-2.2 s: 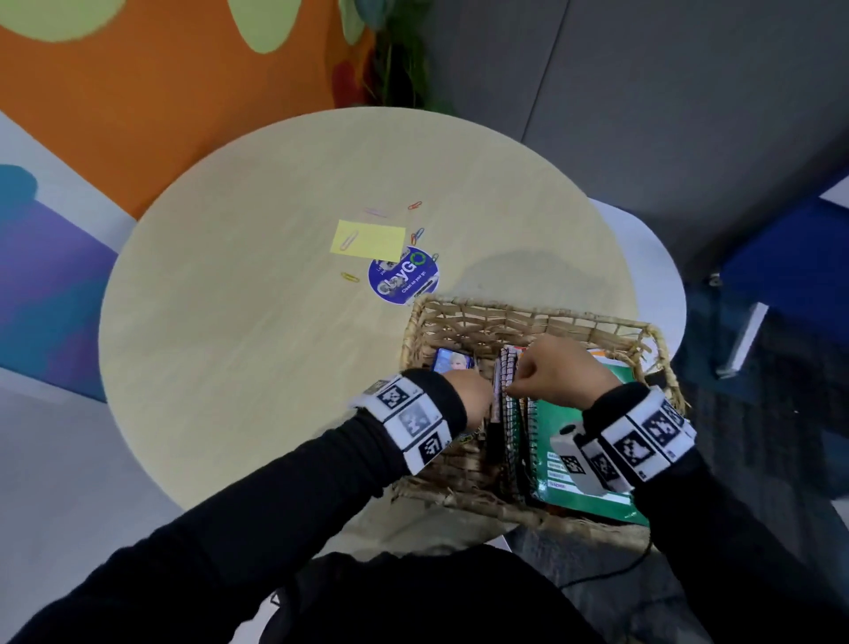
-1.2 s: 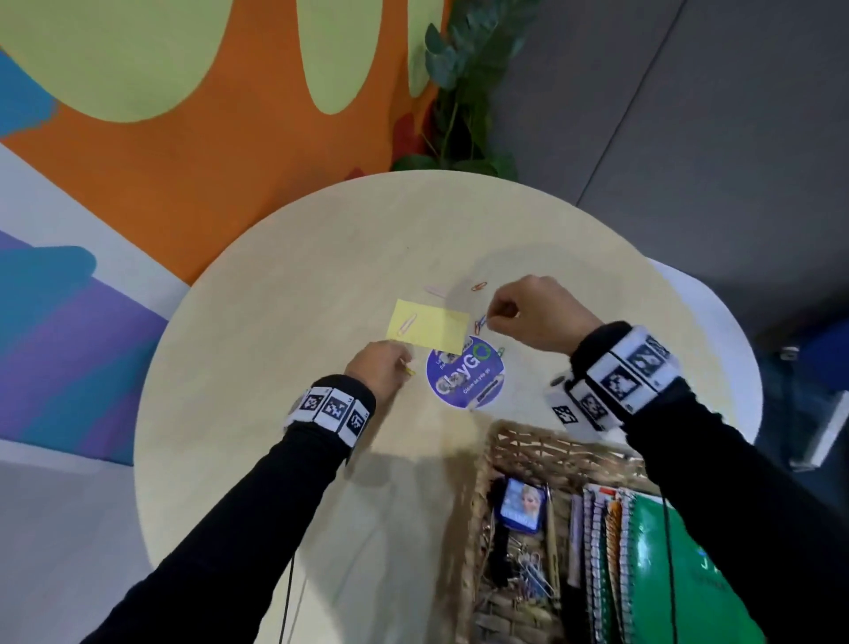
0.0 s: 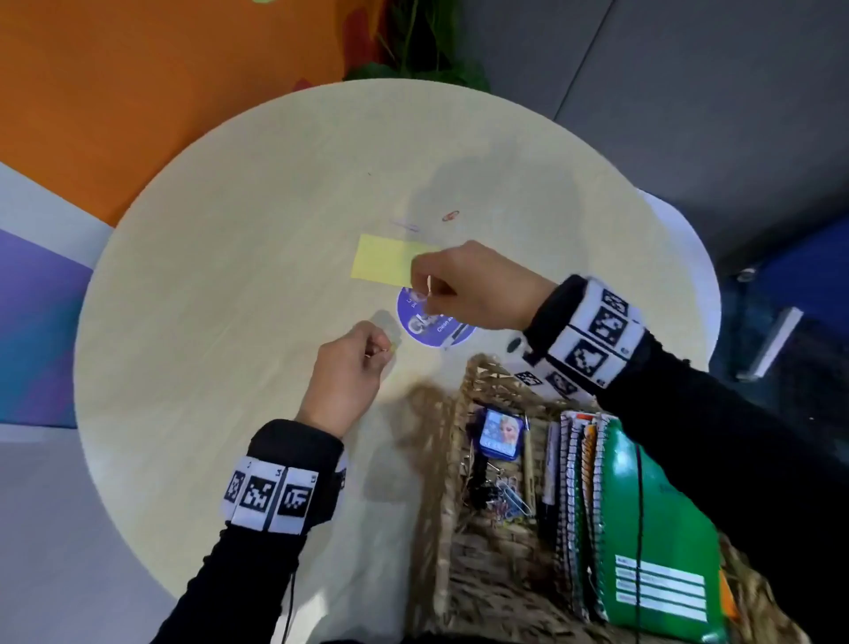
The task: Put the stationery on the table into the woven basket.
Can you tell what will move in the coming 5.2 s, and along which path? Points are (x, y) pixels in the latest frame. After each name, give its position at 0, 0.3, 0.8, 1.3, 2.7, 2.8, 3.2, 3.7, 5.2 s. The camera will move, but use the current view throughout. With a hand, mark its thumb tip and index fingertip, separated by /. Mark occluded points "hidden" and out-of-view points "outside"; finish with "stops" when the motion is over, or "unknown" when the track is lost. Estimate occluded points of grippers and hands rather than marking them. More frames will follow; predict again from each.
yellow sticky note pad: (389, 260) (389, 260) (389, 260) (389, 260) (389, 260) (392, 267) (386, 239) (494, 318) (542, 379)
pink paper clip: (406, 226) (406, 226) (406, 226) (406, 226) hidden hidden (438, 198) hidden hidden
left hand: (382, 351)/(386, 347) (455, 394)/(470, 392) (515, 496)/(518, 496) (541, 521)/(528, 511) (357, 244)/(360, 243) (353, 243)/(358, 246) (342, 239)/(341, 241) (401, 282)/(437, 288) (491, 370)/(498, 373)
right hand: (428, 301)/(427, 297) (523, 470)/(534, 467) (523, 482)/(545, 463) (617, 480)/(630, 500) (398, 216)/(408, 221) (394, 214)/(404, 218) (448, 199)/(451, 195) (528, 480)/(523, 471) (598, 399)/(591, 405)

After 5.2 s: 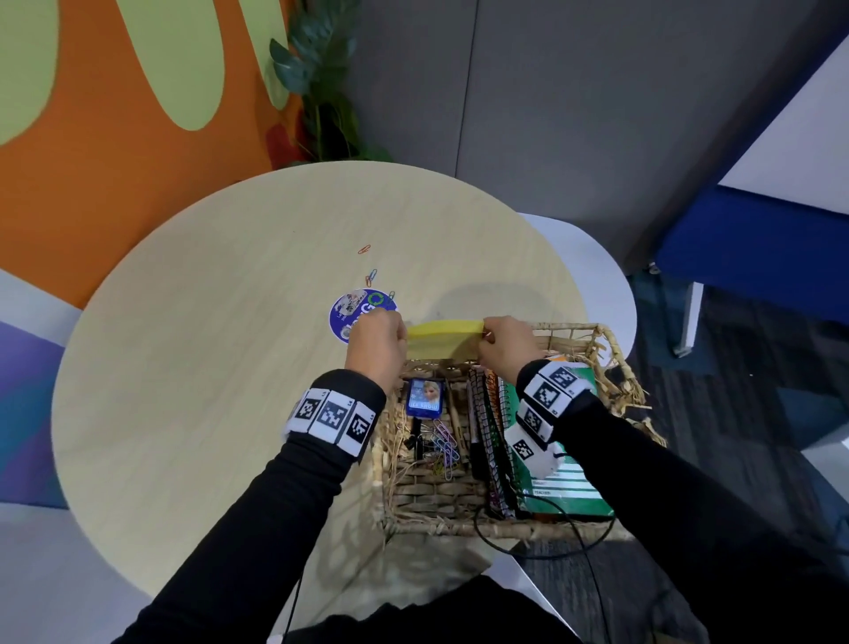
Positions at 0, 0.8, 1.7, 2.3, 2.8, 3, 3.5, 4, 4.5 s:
left hand: (393, 332)/(402, 336) (339, 301)/(343, 306) (362, 277)/(359, 284) (369, 299)/(366, 291) (423, 434)/(425, 444) (444, 454)/(434, 458) (380, 282)/(384, 291) (382, 291)/(380, 298) (334, 345)/(330, 343)
right hand: (483, 340)/(481, 348) (474, 299)/(479, 299) (371, 266)/(375, 272) (446, 403)/(439, 413) (477, 385)/(478, 378) (497, 396)/(501, 389) (485, 321)/(487, 322) (410, 236)/(411, 242) (362, 245)/(365, 248)

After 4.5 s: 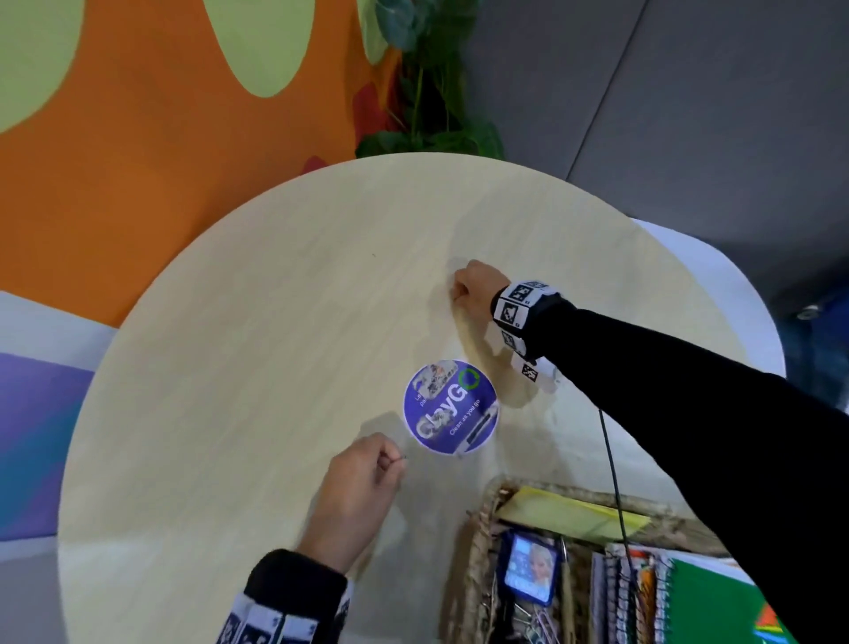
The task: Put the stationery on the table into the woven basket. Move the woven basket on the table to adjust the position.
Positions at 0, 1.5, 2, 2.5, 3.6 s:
woven basket: (617, 578) (617, 578) (626, 610) (616, 589) (240, 329)
left hand: (407, 463)/(403, 469) outside (533, 615)/(507, 537) outside (85, 448)/(103, 460)

